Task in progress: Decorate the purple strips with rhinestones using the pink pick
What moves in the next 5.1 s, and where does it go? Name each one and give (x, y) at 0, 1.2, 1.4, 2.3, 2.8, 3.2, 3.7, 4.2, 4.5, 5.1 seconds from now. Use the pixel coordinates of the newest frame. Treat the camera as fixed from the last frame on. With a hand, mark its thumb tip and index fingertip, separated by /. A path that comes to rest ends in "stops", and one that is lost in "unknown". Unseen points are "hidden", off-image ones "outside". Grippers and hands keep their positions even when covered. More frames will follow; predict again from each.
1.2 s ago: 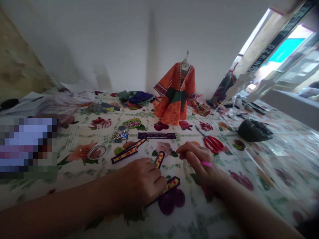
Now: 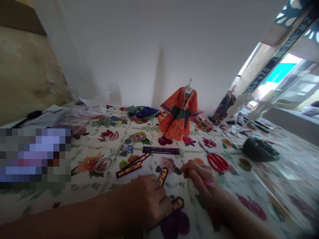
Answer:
pink rhinestone pick: (208, 184) (206, 181) (206, 178) (208, 169) (207, 173) (207, 172) (207, 172) (206, 170) (206, 165) (205, 168)
right hand: (190, 171)/(183, 177) (188, 169)/(181, 171) (189, 166)/(181, 162) (193, 158)/(189, 141) (192, 161)/(186, 143) (191, 161)/(186, 142) (190, 161)/(186, 142) (191, 160)/(187, 141) (192, 156)/(188, 139) (190, 159)/(186, 142)

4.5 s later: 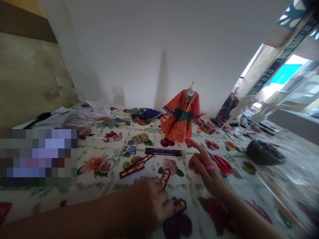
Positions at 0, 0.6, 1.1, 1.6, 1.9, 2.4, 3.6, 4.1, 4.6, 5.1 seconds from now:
pointed purple strip with yellow pattern: (164, 179) (164, 180) (164, 179) (164, 179) (164, 180) (162, 189) stops
left hand: (174, 205)/(164, 210) (172, 204)/(163, 210) (172, 205)/(162, 211) (173, 206)/(164, 210) (177, 209)/(165, 212) (183, 218)/(178, 215) unknown
right hand: (195, 158)/(191, 141) (193, 161)/(188, 143) (192, 161)/(188, 143) (191, 161)/(187, 144) (192, 162)/(187, 145) (191, 163)/(185, 146) stops

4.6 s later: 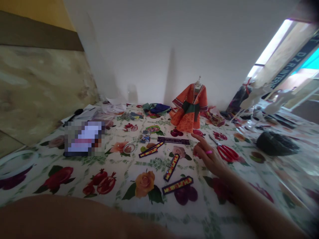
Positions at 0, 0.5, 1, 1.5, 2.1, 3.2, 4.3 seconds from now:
pink rhinestone pick: (209, 152) (208, 153) (209, 155) (211, 155) (214, 155) (208, 153) (201, 161)
thin white tape roll: (129, 148) (129, 148) (132, 148) (137, 148) (168, 151) hidden (185, 158)
left hand: (168, 235)/(178, 225) (175, 185)/(173, 185) (132, 154)/(128, 155) (136, 153)/(132, 155) (166, 152)/(162, 156) unknown
right hand: (196, 147)/(191, 135) (196, 147)/(191, 135) (196, 149)/(191, 136) (197, 149)/(190, 136) (199, 148)/(192, 147) (190, 153)/(186, 153) (187, 166)/(188, 163)

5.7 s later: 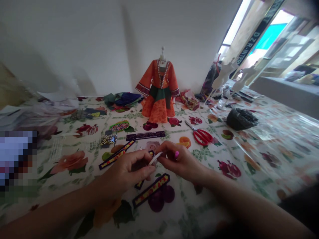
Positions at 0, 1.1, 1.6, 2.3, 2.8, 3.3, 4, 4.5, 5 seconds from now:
pink rhinestone pick: (176, 154) (173, 147) (174, 150) (175, 154) (169, 152) (160, 143) hidden hidden (162, 156)
thin white tape roll: (155, 159) (152, 149) (156, 147) (154, 146) (150, 141) (152, 144) (154, 148) (159, 148) (167, 138)
pointed purple strip with yellow pattern: (142, 180) (142, 180) (142, 180) (142, 180) (142, 180) (142, 180) hidden hidden (142, 170)
left hand: (156, 165)/(152, 171) (150, 156)/(153, 156) (153, 165)/(157, 155) (153, 163)/(154, 153) (148, 156)/(150, 149) (150, 159)/(152, 151) (153, 166)/(155, 155) (155, 168)/(159, 159) (147, 162)/(144, 159)
right hand: (159, 161)/(156, 157) (165, 146)/(162, 143) (158, 155)/(155, 144) (169, 141)/(167, 131) (175, 152)/(174, 153) (166, 143)/(164, 141) (158, 152)/(155, 143) (160, 152)/(161, 148) (169, 140)/(170, 138)

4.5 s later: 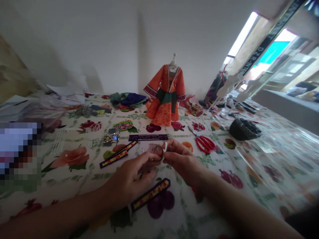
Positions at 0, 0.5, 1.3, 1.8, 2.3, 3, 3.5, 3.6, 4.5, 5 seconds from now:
thin white tape roll: (162, 151) (171, 142) (167, 147) (167, 150) (167, 161) (164, 160) (161, 167) (162, 163) hidden hidden
pointed purple strip with yellow pattern: hidden (145, 173) (149, 164) (151, 163) (153, 182) (147, 180) (146, 182) (145, 182) (146, 184) (147, 185)
left hand: (157, 172)/(162, 163) (149, 165)/(145, 161) (147, 169)/(148, 166) (149, 168)/(159, 160) (158, 182)/(159, 178) (159, 170)/(154, 174) (161, 169)/(155, 174) (160, 169)/(154, 174) (159, 173)/(156, 178) (161, 174)/(155, 179)
right hand: (164, 155)/(165, 151) (174, 144)/(175, 141) (166, 152)/(168, 149) (167, 152)/(168, 154) (169, 158)/(167, 162) (165, 164)/(164, 167) (164, 168)/(163, 174) (165, 166)/(165, 172) (160, 173)/(163, 179) (161, 172)/(164, 179)

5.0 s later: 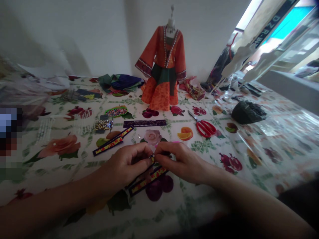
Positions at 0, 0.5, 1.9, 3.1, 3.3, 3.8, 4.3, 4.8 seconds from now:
pointed purple strip with yellow pattern: (143, 172) (149, 162) (151, 160) (151, 162) stops
left hand: (157, 160)/(152, 165) (155, 158)/(151, 164) (152, 158)/(149, 164) (152, 159)/(149, 166) (151, 158)/(149, 166) (151, 159)/(147, 168) (152, 155)/(149, 164) (152, 155)/(147, 163)

